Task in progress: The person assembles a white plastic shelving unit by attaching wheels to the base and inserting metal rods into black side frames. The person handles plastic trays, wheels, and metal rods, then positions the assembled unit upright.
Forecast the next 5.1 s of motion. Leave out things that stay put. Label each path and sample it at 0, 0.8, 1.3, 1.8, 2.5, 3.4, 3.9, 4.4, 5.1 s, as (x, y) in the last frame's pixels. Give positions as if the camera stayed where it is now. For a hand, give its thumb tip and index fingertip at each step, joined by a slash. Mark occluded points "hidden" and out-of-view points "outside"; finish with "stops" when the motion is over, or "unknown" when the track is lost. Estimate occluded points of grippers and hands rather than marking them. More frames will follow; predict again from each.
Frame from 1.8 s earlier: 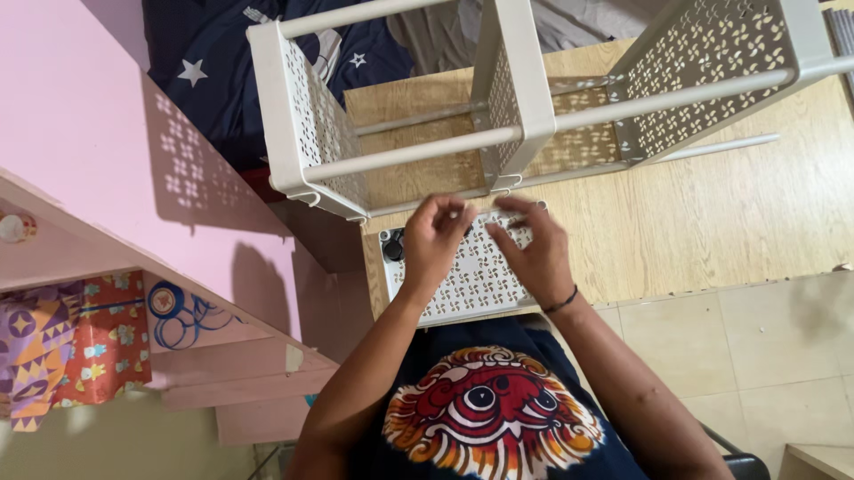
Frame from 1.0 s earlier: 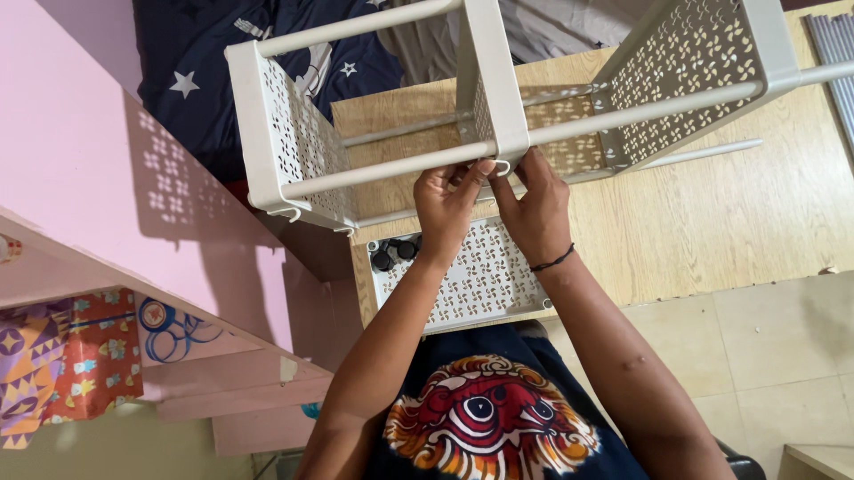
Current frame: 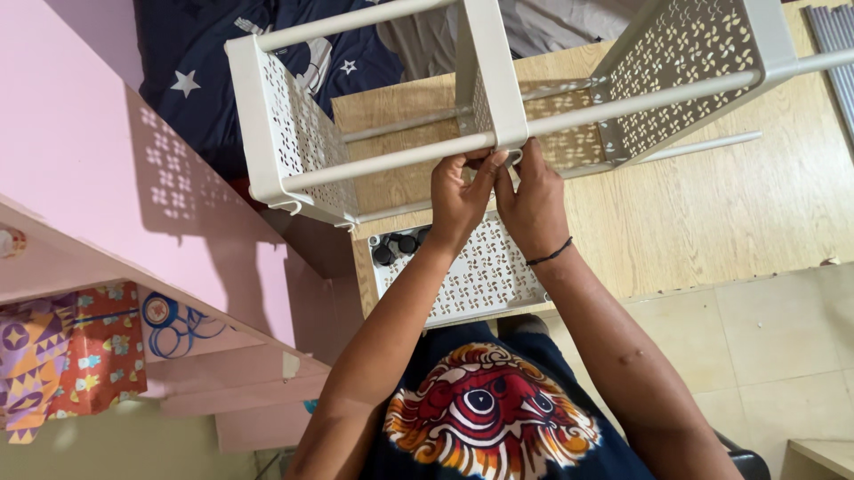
left hand: (504, 156)/(500, 149) (426, 297)/(425, 285) (406, 320)/(410, 312) (405, 317)/(406, 312) (404, 316)/(405, 312) (391, 281)/(385, 261) stops
right hand: (500, 161)/(514, 146) (511, 294)/(514, 267) (507, 312)/(509, 281) (498, 320)/(507, 280) stops

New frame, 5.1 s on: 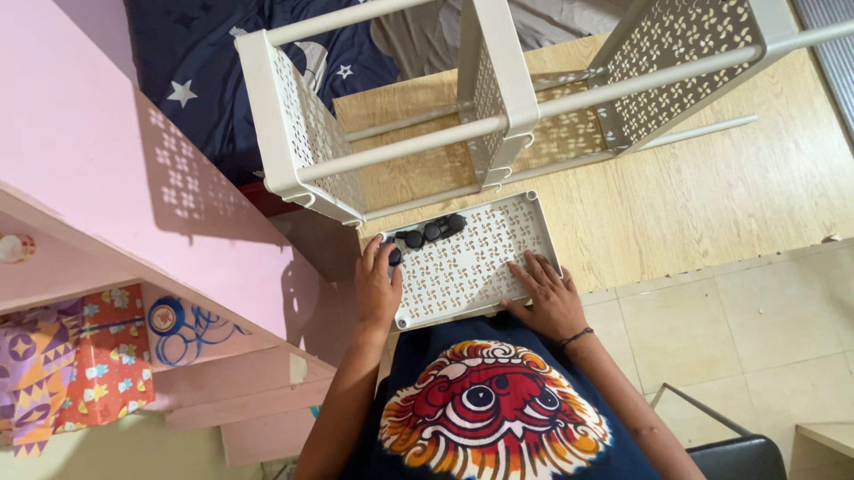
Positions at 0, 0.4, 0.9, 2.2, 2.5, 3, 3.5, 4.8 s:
white perforated tray: (470, 260) (492, 251) (531, 236) (542, 230) stops
black caster wheel: (395, 256) (427, 244) (413, 232) (413, 223) stops
black caster wheel: (414, 239) (414, 239) (414, 239) (483, 214) (481, 215) (432, 206) (435, 214) (432, 208)
black caster wheel: (432, 231) (432, 231) (432, 231) (432, 231) (432, 231) (432, 231) (432, 231) (503, 210)
left hand: (399, 268)/(392, 246) (434, 258)/(420, 236) (418, 242)/(410, 221) (485, 230)/(486, 206) (485, 225)/(485, 204) (432, 216)/(427, 194) (434, 223)/(434, 203) (504, 233)/(490, 212)
right hand: (503, 304)/(512, 262) (533, 284)/(537, 252) (577, 271)/(579, 237) (509, 261)/(520, 218) stops

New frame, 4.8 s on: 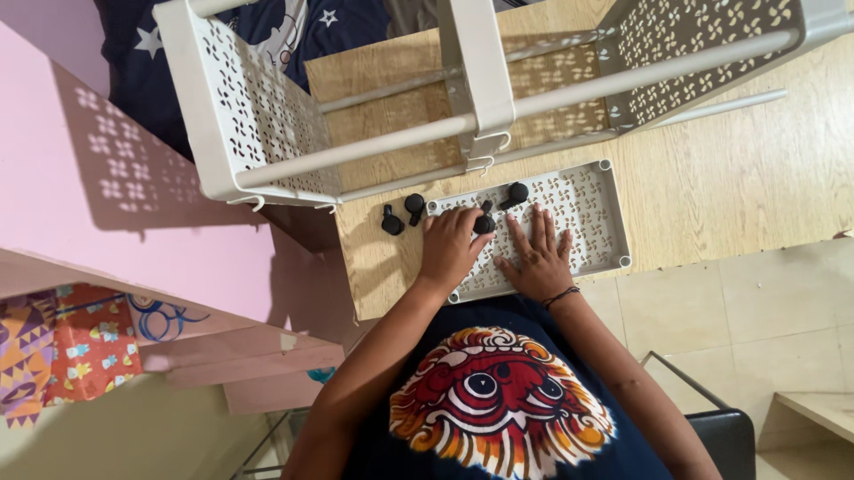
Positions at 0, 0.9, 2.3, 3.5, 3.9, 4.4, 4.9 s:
white perforated tray: (528, 231) (528, 231) (528, 231) (528, 231) (528, 231) (550, 239) (591, 225)
black caster wheel: (484, 223) (403, 253) hidden (389, 239) stops
black caster wheel: (516, 193) (516, 193) (428, 235) (406, 230) stops
left hand: (492, 236)/(478, 213) (416, 261)/(392, 243) (436, 246)/(423, 227) (433, 285)/(426, 278) (478, 301)/(477, 281) (483, 301)/(486, 268) (525, 287)/(519, 279)
right hand: (496, 261)/(511, 215) (499, 260)/(513, 214) (499, 260)/(526, 211) (503, 263)/(530, 213) (511, 269)/(541, 221) (562, 253)/(567, 225) (648, 257)/(699, 223)

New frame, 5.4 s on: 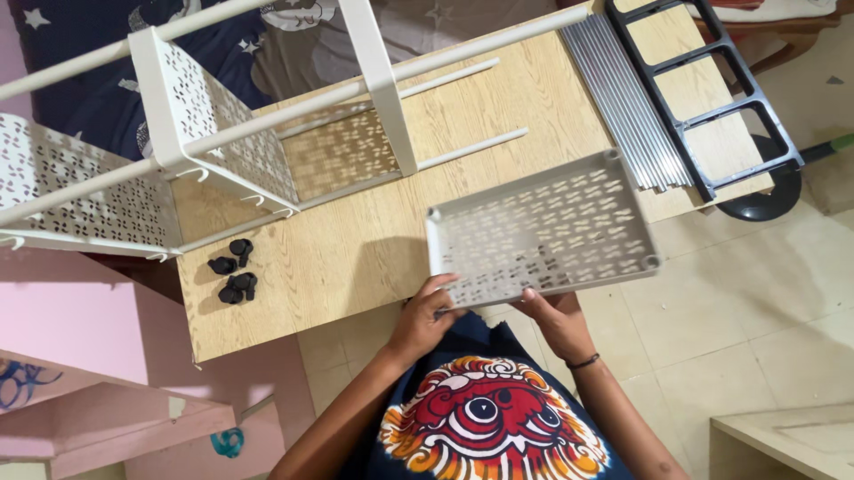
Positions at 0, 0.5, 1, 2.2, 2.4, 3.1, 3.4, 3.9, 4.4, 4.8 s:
white plastic shelving unit: (240, 131) (240, 131) (240, 131) (297, 122) (297, 123) (307, 123) (316, 125) (322, 124) (400, 22) (394, 48)
white perforated tray: (540, 233) (695, 183) (694, 99) (642, 68) (640, 68) (613, 63) (600, 71) (595, 87) (624, 39) (632, 40)
left hand: (463, 312)/(448, 310) (504, 249)/(505, 225) (521, 174)/(516, 147) (524, 177)/(521, 169) (524, 177)/(524, 167) (527, 183)/(520, 176) (527, 184)/(517, 178) (536, 182)/(527, 181) (630, 183)/(622, 171) (612, 112)/(601, 92)
right hand: (528, 293)/(532, 267) (625, 243)/(627, 239) (634, 177)/(638, 173) (594, 149)/(599, 146) (593, 149)/(597, 146) (583, 148)/(587, 150) (573, 163)/(579, 167) (571, 196)/(569, 179) (629, 156)/(695, 60) (636, 119)/(692, 39)

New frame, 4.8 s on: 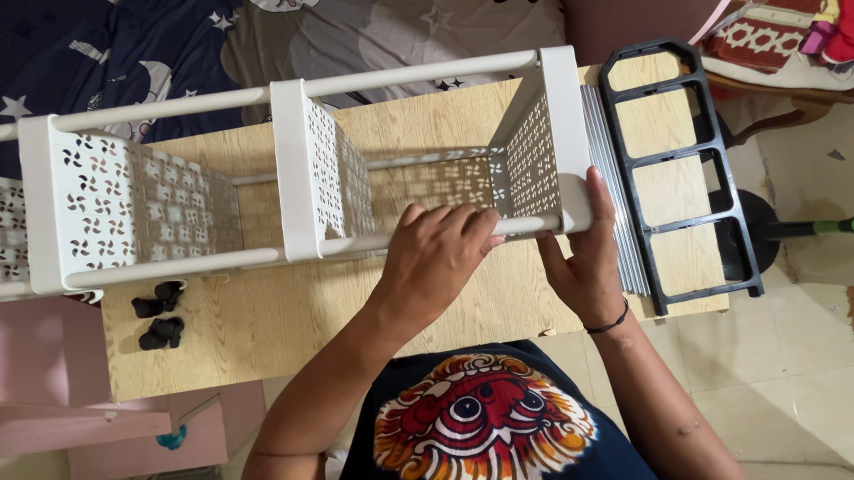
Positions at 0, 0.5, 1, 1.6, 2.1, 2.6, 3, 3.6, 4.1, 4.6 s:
white plastic shelving unit: (216, 187) (228, 184) (226, 186) (223, 183) (227, 180) (244, 202) (251, 183) (283, 197) (292, 196) (293, 207)
white perforated tray: (542, 153) (547, 153) (544, 153) (543, 144) (546, 138) (570, 144) (569, 167) (557, 179) (556, 186) (550, 190)
left hand: (501, 240)/(494, 214) (514, 238)/(495, 228) (521, 242)/(499, 231) (465, 71)/(433, 76) (478, 65)/(437, 77) (509, 91)/(473, 101) (523, 155)/(487, 152) (517, 273)/(485, 267) (518, 291)/(491, 285) (510, 305)/(487, 301)
right hand: (541, 232)/(597, 169) (544, 236)/(607, 175) (571, 237)/(596, 168) (563, 53)/(554, 28) (541, 73)/(545, 32) (575, 119)/(602, 28) (579, 185)/(639, 102) (554, 281)/(607, 208) (577, 278)/(601, 225) (562, 282)/(588, 233)

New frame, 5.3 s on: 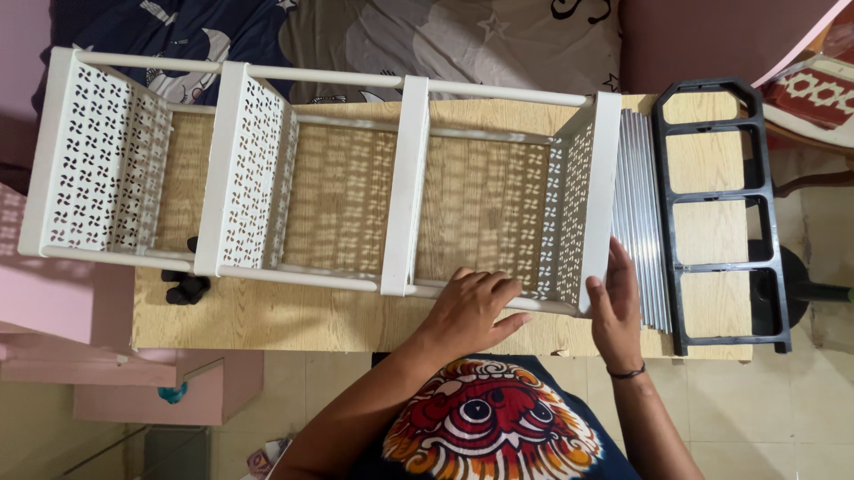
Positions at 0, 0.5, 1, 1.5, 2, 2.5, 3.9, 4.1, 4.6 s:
white plastic shelving unit: (331, 184) (326, 177) (325, 177) (328, 173) (329, 174) (330, 180) (321, 149) (305, 167) (286, 179)
white perforated tray: (583, 208) (587, 204) (587, 204) (589, 199) (588, 200) (585, 206) (611, 166) (604, 166) (587, 187)
left hand: (527, 319)/(513, 296) (554, 128)/(558, 97) (548, 92)/(534, 83) (550, 88)/(534, 84) (550, 90)/(531, 89) (550, 98)/(536, 89) (461, 87)/(450, 74) (445, 129)/(440, 117) (430, 185)/(424, 176)
right hand: (590, 278)/(611, 242) (579, 144)/(638, 83) (586, 132)/(629, 73) (586, 134)/(625, 74) (584, 138)/(620, 73) (579, 143)/(622, 83) (631, 168)/(701, 111) (621, 193)/(694, 141) (592, 225)/(682, 186)

